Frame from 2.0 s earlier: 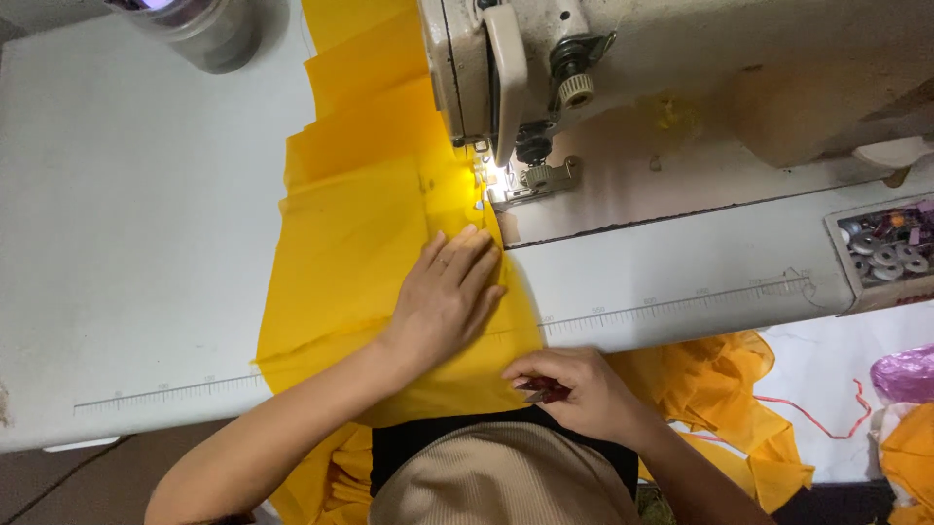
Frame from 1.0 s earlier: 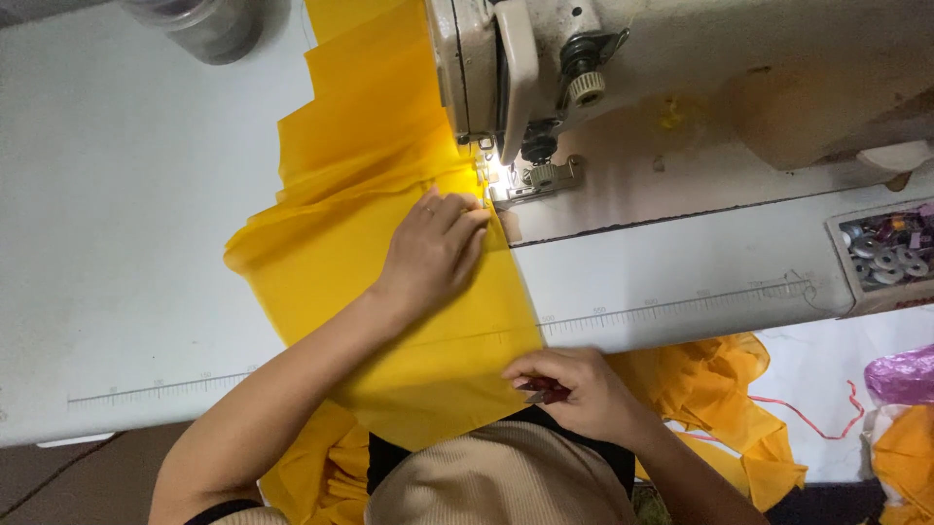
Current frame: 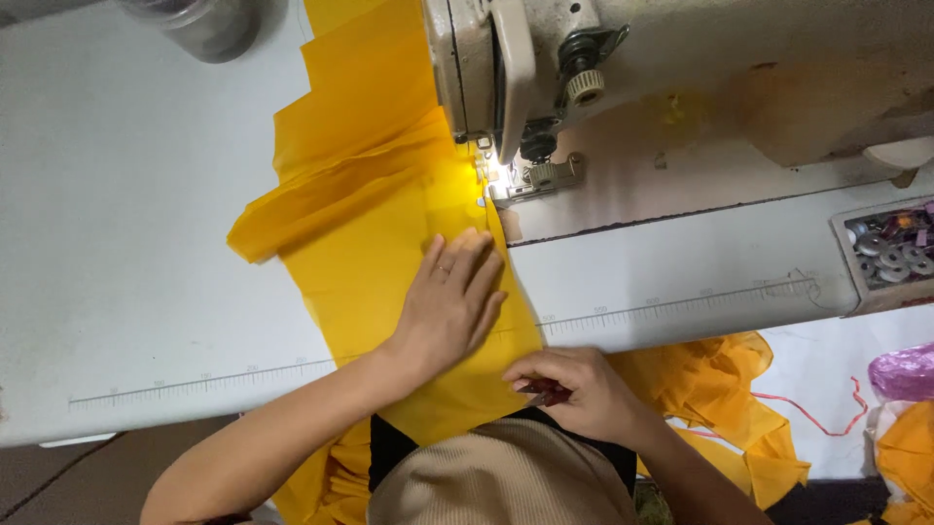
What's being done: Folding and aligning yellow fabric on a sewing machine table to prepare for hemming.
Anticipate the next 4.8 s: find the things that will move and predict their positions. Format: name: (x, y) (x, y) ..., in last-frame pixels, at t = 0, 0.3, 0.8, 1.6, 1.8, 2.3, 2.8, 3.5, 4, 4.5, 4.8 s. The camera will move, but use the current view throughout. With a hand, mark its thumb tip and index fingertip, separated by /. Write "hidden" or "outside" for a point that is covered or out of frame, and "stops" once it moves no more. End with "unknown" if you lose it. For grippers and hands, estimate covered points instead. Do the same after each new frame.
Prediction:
long yellow fabric strip: (387, 211) (374, 207) (382, 201) (388, 198) (383, 197) (383, 177) (377, 207) (361, 242) (394, 245) (402, 231) (391, 222)
red thread snips: (544, 391) (546, 391) (545, 391) (543, 392) (542, 393) (535, 429) hidden hidden (540, 502) (575, 485) (583, 455)
left hand: (502, 292)/(496, 254) (493, 245)/(488, 230) (489, 264)/(488, 241) (497, 267)/(487, 244) (499, 264)/(486, 244) (314, 148)/(291, 123) (492, 432)/(478, 411) (427, 461)/(412, 354) (484, 360)/(482, 328) (507, 332)/(499, 302) (501, 286)/(490, 265)
right hand: (532, 392)/(509, 383) (535, 390)/(509, 382) (531, 393)/(509, 383) (530, 389)/(508, 383) (528, 390)/(508, 385) (525, 434)/(503, 411) (498, 453)/(494, 426) (498, 446)/(521, 383) (510, 521)/(521, 514) (542, 503)/(558, 500) (547, 460)/(552, 456)

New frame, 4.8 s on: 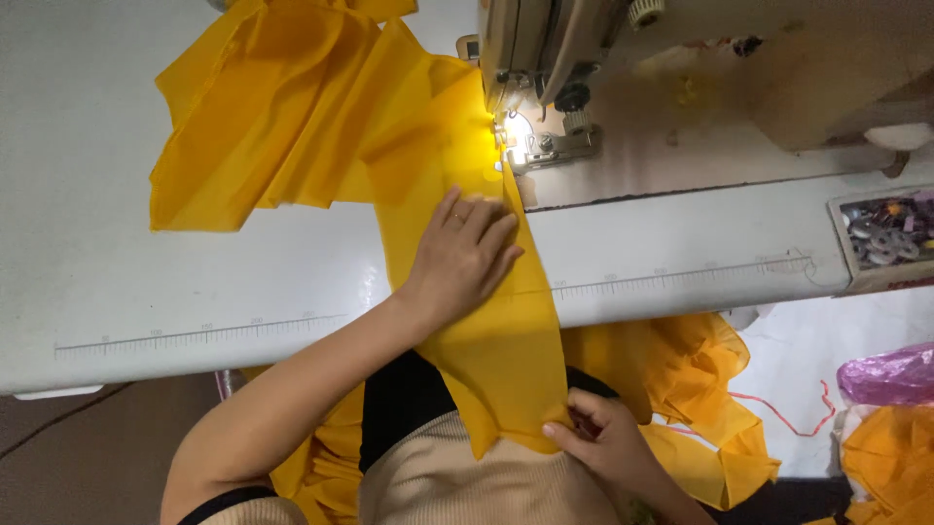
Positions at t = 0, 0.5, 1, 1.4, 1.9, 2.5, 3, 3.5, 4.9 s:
long yellow fabric strip: (409, 182) (414, 168) (389, 130) (374, 128) (428, 185) (423, 134) (436, 153) (418, 119) (444, 171)
red thread snips: (584, 424) (583, 383) (561, 350) (556, 327) (547, 309) (522, 244) (516, 237) (517, 237) (518, 268)
left hand: (518, 246)/(509, 225) (525, 274)/(515, 230) (494, 182)/(474, 186) (471, 133)/(471, 118) (466, 77)/(469, 58) (447, 8)/(439, 0) (473, 62)/(472, 31) (498, 204)/(500, 192) (467, 80)/(470, 59)
right hand: (548, 428)/(553, 425) (550, 376)/(556, 365) (537, 342)/(546, 323) (540, 321)/(547, 293) (542, 296)/(540, 275) (530, 239)/(522, 221) (527, 230)/(515, 210) (527, 234)/(513, 203) (543, 271)/(519, 226)

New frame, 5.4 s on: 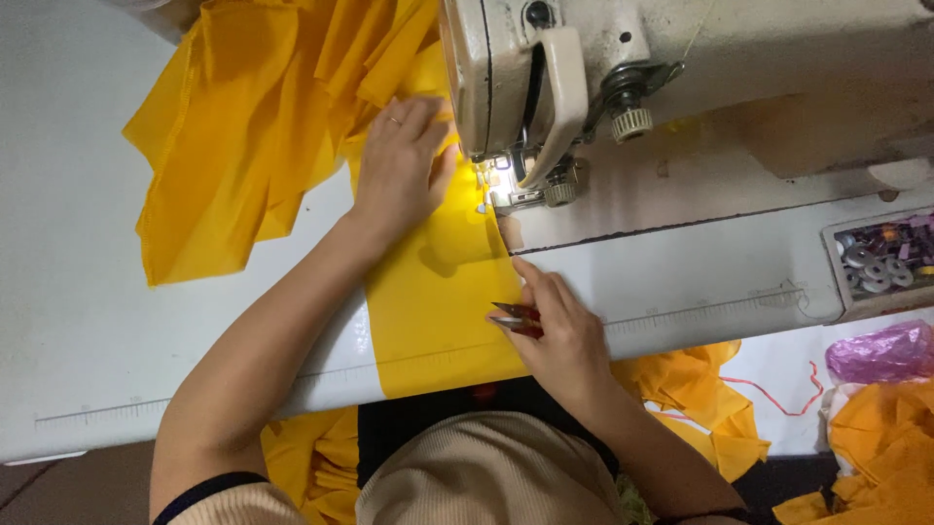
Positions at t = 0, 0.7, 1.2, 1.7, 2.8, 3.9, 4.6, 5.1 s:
long yellow fabric strip: (430, 241) (443, 262) (412, 280) (379, 192) (389, 196) (390, 199) (394, 196) (395, 192)
red thread snips: (518, 318) (526, 324) (501, 328) (498, 313) (478, 258) (471, 258) (482, 274) (504, 260)
left hand: (451, 152)/(447, 138) (461, 172)/(457, 170) (434, 182)/(441, 142) (444, 237)/(445, 247) (442, 240)/(434, 289) (442, 242)/(438, 292) (457, 258)/(470, 275) (469, 272)/(470, 275)
right hand: (498, 312)/(515, 265) (517, 311)/(518, 283) (500, 337)/(489, 304) (466, 333)/(474, 293) (471, 266)/(483, 244) (466, 272)/(481, 251) (470, 267)/(475, 260) (506, 262)/(510, 254)

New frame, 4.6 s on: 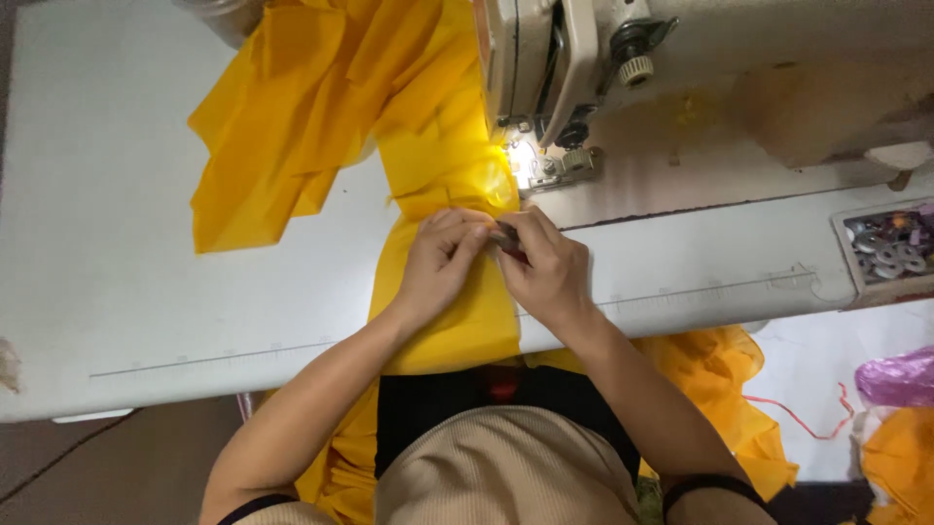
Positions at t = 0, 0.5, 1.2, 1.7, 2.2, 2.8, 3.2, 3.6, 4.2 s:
long yellow fabric strip: (430, 168) (430, 168) (419, 123) (424, 120) (425, 123) (462, 204) (466, 198) stops
red thread snips: (508, 239) (528, 233) (549, 224) (587, 193) (549, 203) (541, 224) stops
metal swing-arm hemming guide: (546, 182) (546, 182) (551, 183) (596, 216) (582, 202) stops
left hand: (485, 226)/(496, 245) (495, 242)/(495, 247) (490, 195)/(480, 161) (489, 190)/(482, 176) (482, 188)/(482, 175) (483, 149)/(474, 136) (483, 143)/(476, 131) (481, 143)/(480, 129) (477, 135)/(484, 118)
right hand: (497, 234)/(502, 226) (529, 235)/(534, 226) (547, 225)/(531, 203) (586, 184)/(585, 179) (549, 200)/(543, 188) (543, 225)/(516, 198) (542, 223)/(508, 191) (534, 220)/(501, 182) (536, 219)/(502, 184)

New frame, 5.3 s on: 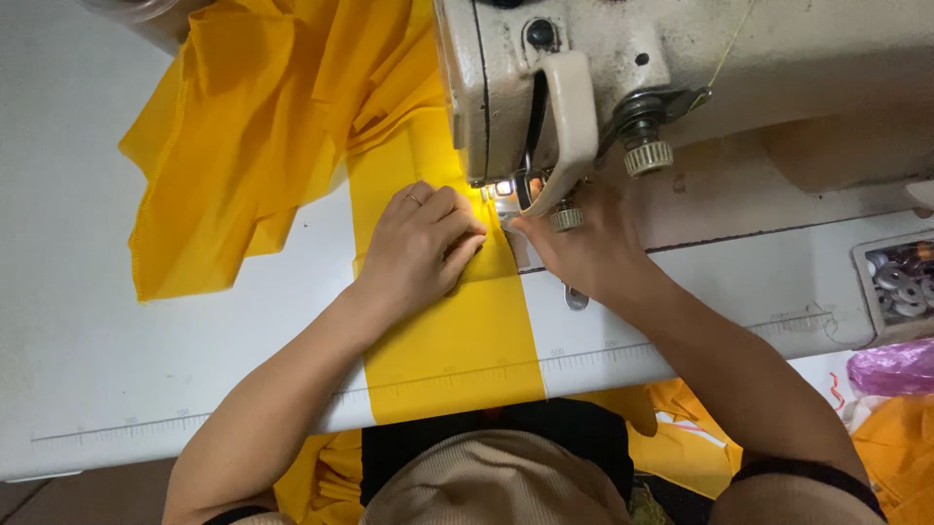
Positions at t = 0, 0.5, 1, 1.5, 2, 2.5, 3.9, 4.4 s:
red thread snips: (517, 223) (525, 218) (580, 243) (518, 333) (514, 287) (505, 310) (506, 315) (526, 253)
left hand: (478, 233)/(471, 234) (480, 235)/(475, 236) (481, 244)/(476, 239) (484, 235)/(483, 228) (489, 221)/(489, 224) (488, 222)/(495, 225) (480, 221)/(469, 223) (462, 222)/(450, 227)
right hand: (516, 216)/(539, 207) (514, 224)/(555, 202) (551, 260)/(565, 230) (513, 336)/(504, 288) (497, 297)/(515, 262) (501, 296)/(497, 291) (509, 303)/(498, 274) (504, 265)/(534, 229)

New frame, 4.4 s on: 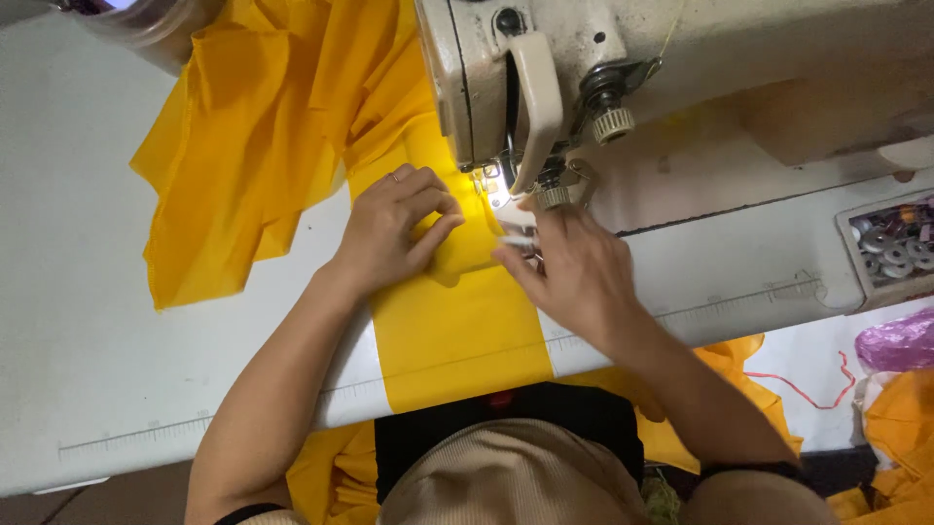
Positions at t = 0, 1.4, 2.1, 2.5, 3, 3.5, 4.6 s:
red thread snips: (522, 239) (508, 207) (510, 268) (509, 280) (511, 275) (502, 287) (501, 280)
left hand: (459, 214)/(449, 220) (470, 207)/(459, 214) (486, 202)/(485, 206) (492, 206)/(495, 208) (496, 206)/(486, 209) (478, 230)/(477, 233) (470, 219)/(471, 223)
right hand: (502, 252)/(529, 217) (503, 223)/(515, 210) (506, 269)/(507, 245) (505, 275)/(503, 264) (512, 275)/(505, 248) (512, 283)/(501, 261) (507, 274)/(498, 254)

